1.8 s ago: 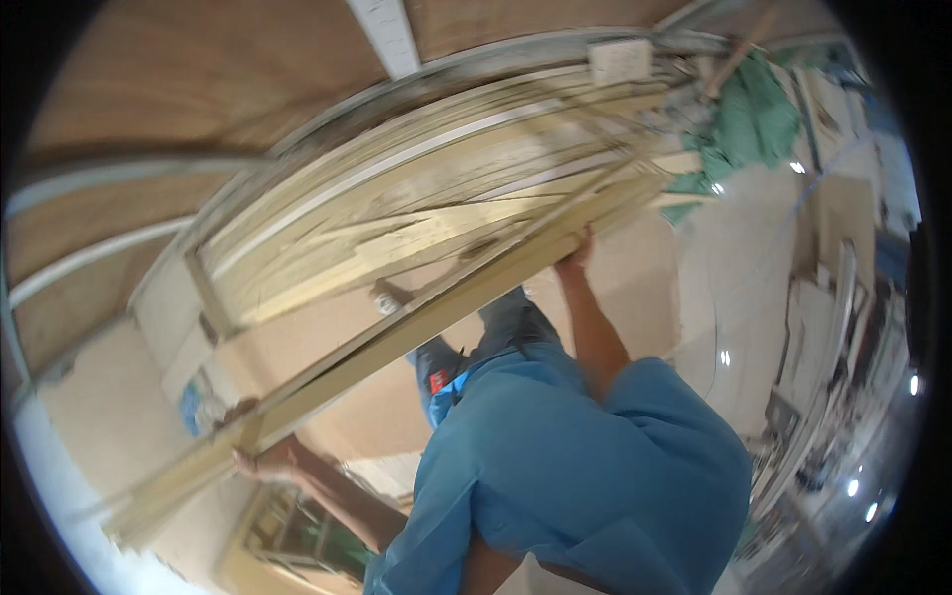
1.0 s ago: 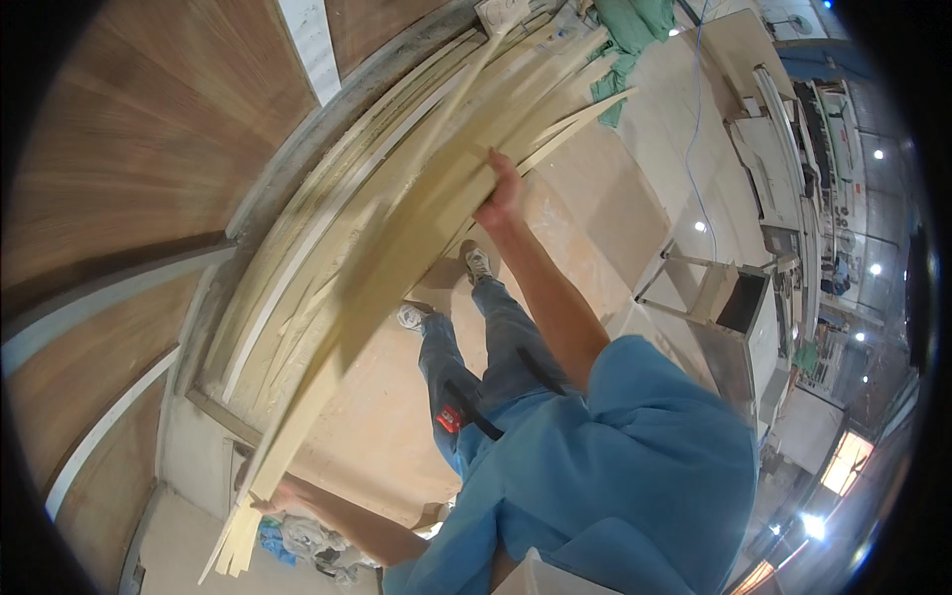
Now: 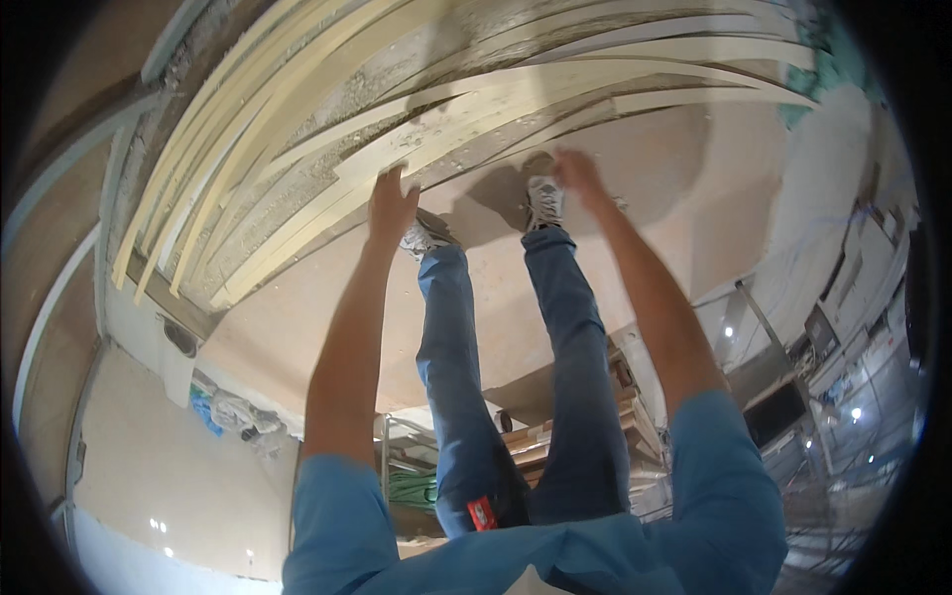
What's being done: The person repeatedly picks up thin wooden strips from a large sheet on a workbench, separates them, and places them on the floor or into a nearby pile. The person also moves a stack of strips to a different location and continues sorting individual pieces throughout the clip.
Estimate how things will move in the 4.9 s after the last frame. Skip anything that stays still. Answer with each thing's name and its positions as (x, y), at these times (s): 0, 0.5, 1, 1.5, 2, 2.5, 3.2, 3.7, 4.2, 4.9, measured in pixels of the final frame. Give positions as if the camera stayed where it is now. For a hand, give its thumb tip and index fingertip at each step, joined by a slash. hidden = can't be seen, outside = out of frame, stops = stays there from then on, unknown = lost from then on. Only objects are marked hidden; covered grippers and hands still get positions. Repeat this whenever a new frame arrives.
short white strip: (625, 36) (625, 36) (625, 36) (625, 36) (625, 36) (625, 36) (625, 36) (619, 58) (568, 107) (606, 201)
wide pale wooden strip: (513, 101) (513, 101) (513, 101) (513, 101) (513, 101) (513, 101) (525, 143) (549, 162) (588, 175) (541, 135)
thin long wooden strip: (476, 83) (491, 137) (410, 64) outside hidden hidden hidden hidden hidden hidden
long pale wooden strip: hidden hidden hidden (421, 40) (393, 36) (428, 17) stops
left hand: (416, 186)/(402, 164) (422, 163)/(420, 148) (251, 177)/(240, 153) (401, 104)/(387, 82) (325, 128)/(314, 113) (422, 141)/(402, 110) (432, 213)/(432, 200) (448, 241)/(450, 216) (470, 263)/(461, 243) (432, 198)/(422, 180)
right hand: (555, 153)/(554, 167) (580, 96)/(596, 96) (473, 58)/(494, 23) (522, 116)/(537, 133) (519, 84)/(555, 115) (528, 85)/(535, 94) (551, 152)/(564, 144) (540, 109)/(526, 89) (434, 246)/(403, 229) (420, 249)/(398, 204)

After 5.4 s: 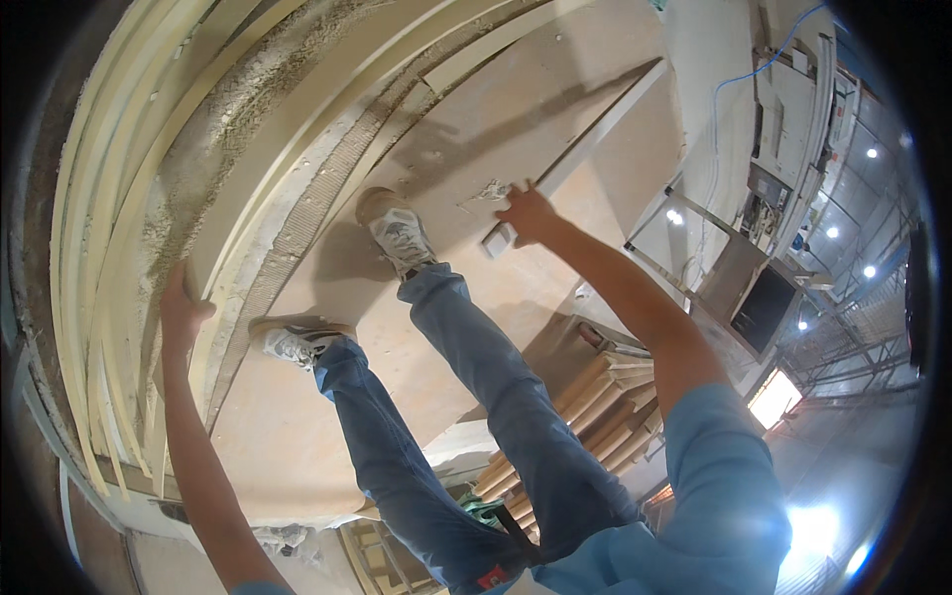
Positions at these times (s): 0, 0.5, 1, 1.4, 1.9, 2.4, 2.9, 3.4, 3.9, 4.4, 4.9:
short white strip: (588, 141) (570, 124) stops
wide pale wooden strip: (283, 141) (307, 171) (312, 147) (306, 134) (359, 290) (249, 302) (241, 228) stops
long pale wooden strip: (201, 86) (201, 86) (201, 86) (201, 86) (201, 86) (201, 86) (201, 86) (201, 86) (177, 127) (101, 219) (149, 180)
short narrow wooden strip: (506, 36) (554, 6) (507, 116) (362, 165) hidden hidden hidden hidden hidden hidden hidden
left hand: (207, 305)/(187, 259) (260, 312)/(230, 280) (253, 318)/(226, 285) (240, 326)/(199, 294) (307, 403)/(283, 391) (236, 454)/(206, 438) (213, 332)/(191, 330) (245, 355)/(242, 355) (101, 264)/(113, 258) (65, 352)/(72, 329) (134, 305)/(150, 290)
right hand: (513, 244)/(489, 213) (461, 51)/(480, 51) (402, 251)/(418, 235) (302, 280)/(298, 276) (474, 118)/(446, 122) (304, 319)/(310, 298) (296, 156)/(279, 116) (303, 191)/(309, 162) (242, 25)/(258, 20) (121, 32)/(130, 42) (223, 36)/(229, 38)

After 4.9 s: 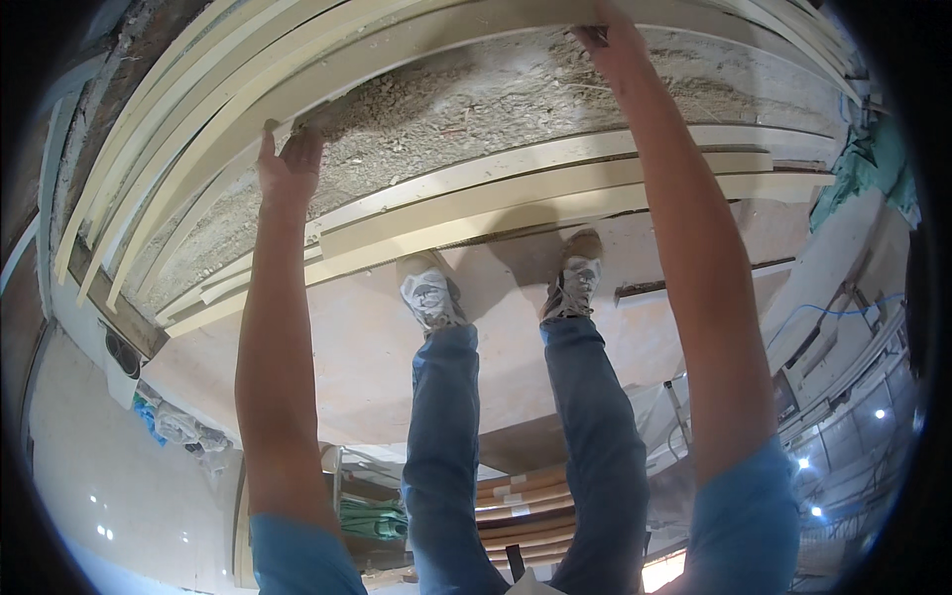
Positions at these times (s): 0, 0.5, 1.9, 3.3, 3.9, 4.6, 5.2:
short white strip: (759, 274) (759, 274) (759, 274) (682, 322) (532, 187) (532, 187) hidden
long pale wooden strip: (424, 36) (464, 251) (546, 253) (546, 253) (546, 253) (546, 253) hidden
left hand: (272, 130)/(297, 132) (283, 290)/(290, 275) (256, 111)/(266, 111) (446, 463)/(441, 446) (349, 511)/(349, 504) (780, 436)/(767, 420) (877, 319)/(875, 319)
right hand: (597, 5)/(589, 7) (636, 226)/(624, 211) outside (667, 452)/(648, 444) (489, 539)/(492, 496) (796, 477)/(793, 466) (825, 459)/(823, 450)

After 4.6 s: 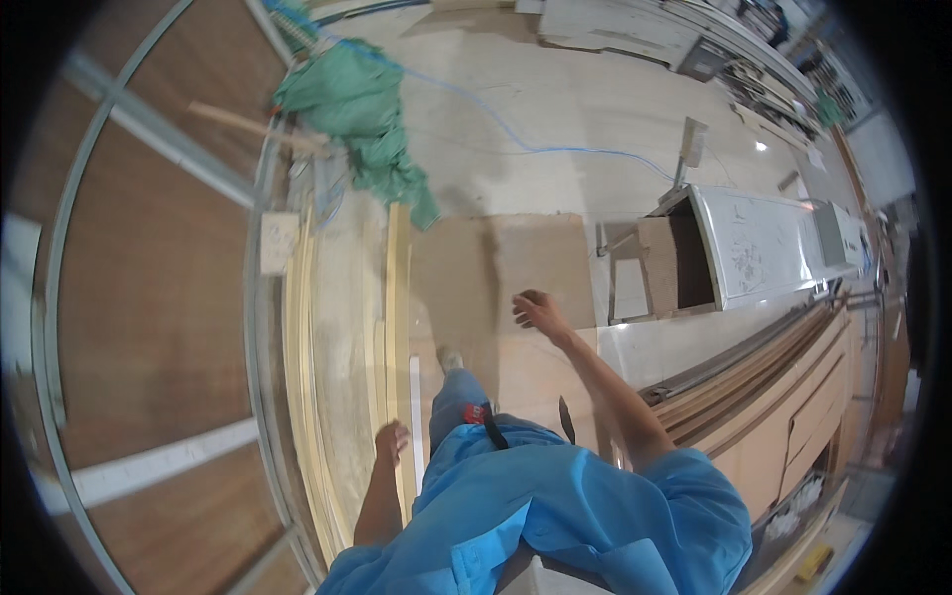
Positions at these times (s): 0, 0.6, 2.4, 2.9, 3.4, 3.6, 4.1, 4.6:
left hand: (397, 421)/(400, 422) (411, 185)/(412, 188) outside outside outside outside outside outside
right hand: (518, 298)/(514, 302) (575, 149)/(569, 160) outside outside outside outside outside outside

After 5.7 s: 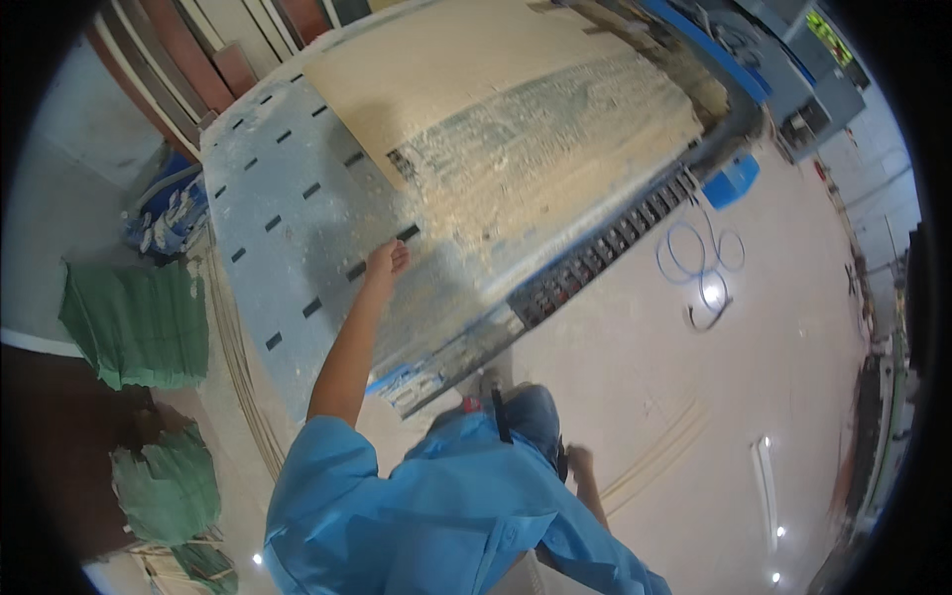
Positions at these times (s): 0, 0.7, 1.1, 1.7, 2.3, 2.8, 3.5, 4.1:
large slotted wooden sheet: (431, 67) (468, 54) (474, 69) (501, 129) (574, 149) stops
left hand: (392, 237)/(399, 245) (377, 173)/(384, 180) (404, 182)/(418, 189) (498, 277)/(499, 288) (507, 218)/(510, 198) (505, 222)/(508, 202) (503, 220)/(508, 202) (522, 206)/(533, 189)
right hand: (566, 445)/(564, 449) (613, 354)/(611, 358) (573, 362)/(573, 364) (562, 234)/(561, 240) (526, 213)/(522, 224) (523, 207)/(523, 220) (526, 213)/(534, 234) (556, 165)/(557, 175)

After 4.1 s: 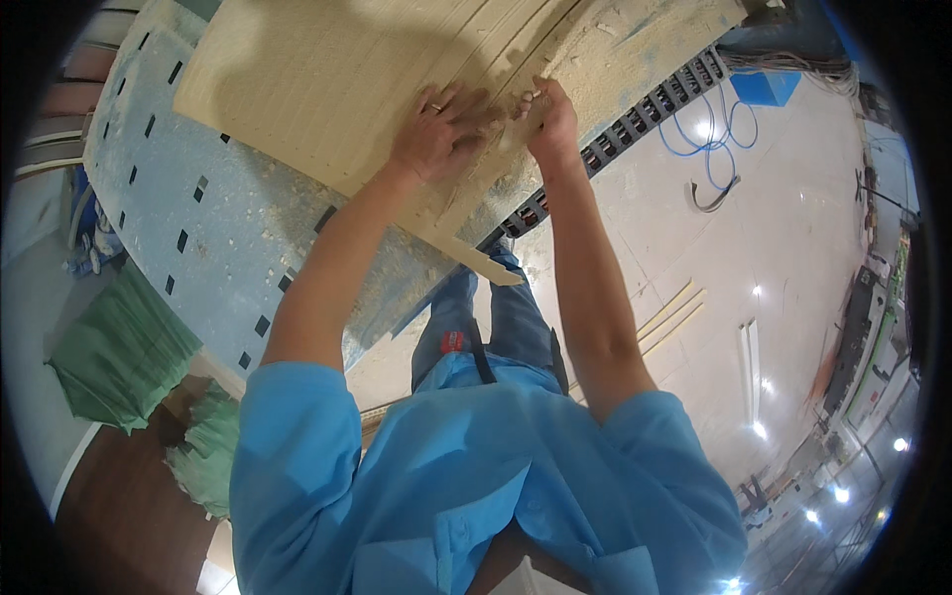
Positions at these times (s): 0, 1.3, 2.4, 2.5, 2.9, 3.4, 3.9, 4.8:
long thin wooden strip: (550, 52) (487, 144) (494, 403) (494, 404) (540, 421) (589, 462) (681, 328) (681, 328)
left hand: (482, 141)/(498, 111) (331, 419)/(301, 402) (150, 526)/(129, 514) (137, 548)/(106, 528) outside (655, 487)/(667, 491) (492, 378)/(490, 363) (426, 162)/(421, 133)
right hand: (535, 73)/(537, 85) (495, 100)/(473, 106) (511, 420)/(481, 416) (542, 423)/(522, 419) (549, 475)/(545, 472) (534, 505)/(526, 488) (552, 397)/(542, 392) (483, 106)/(485, 115)

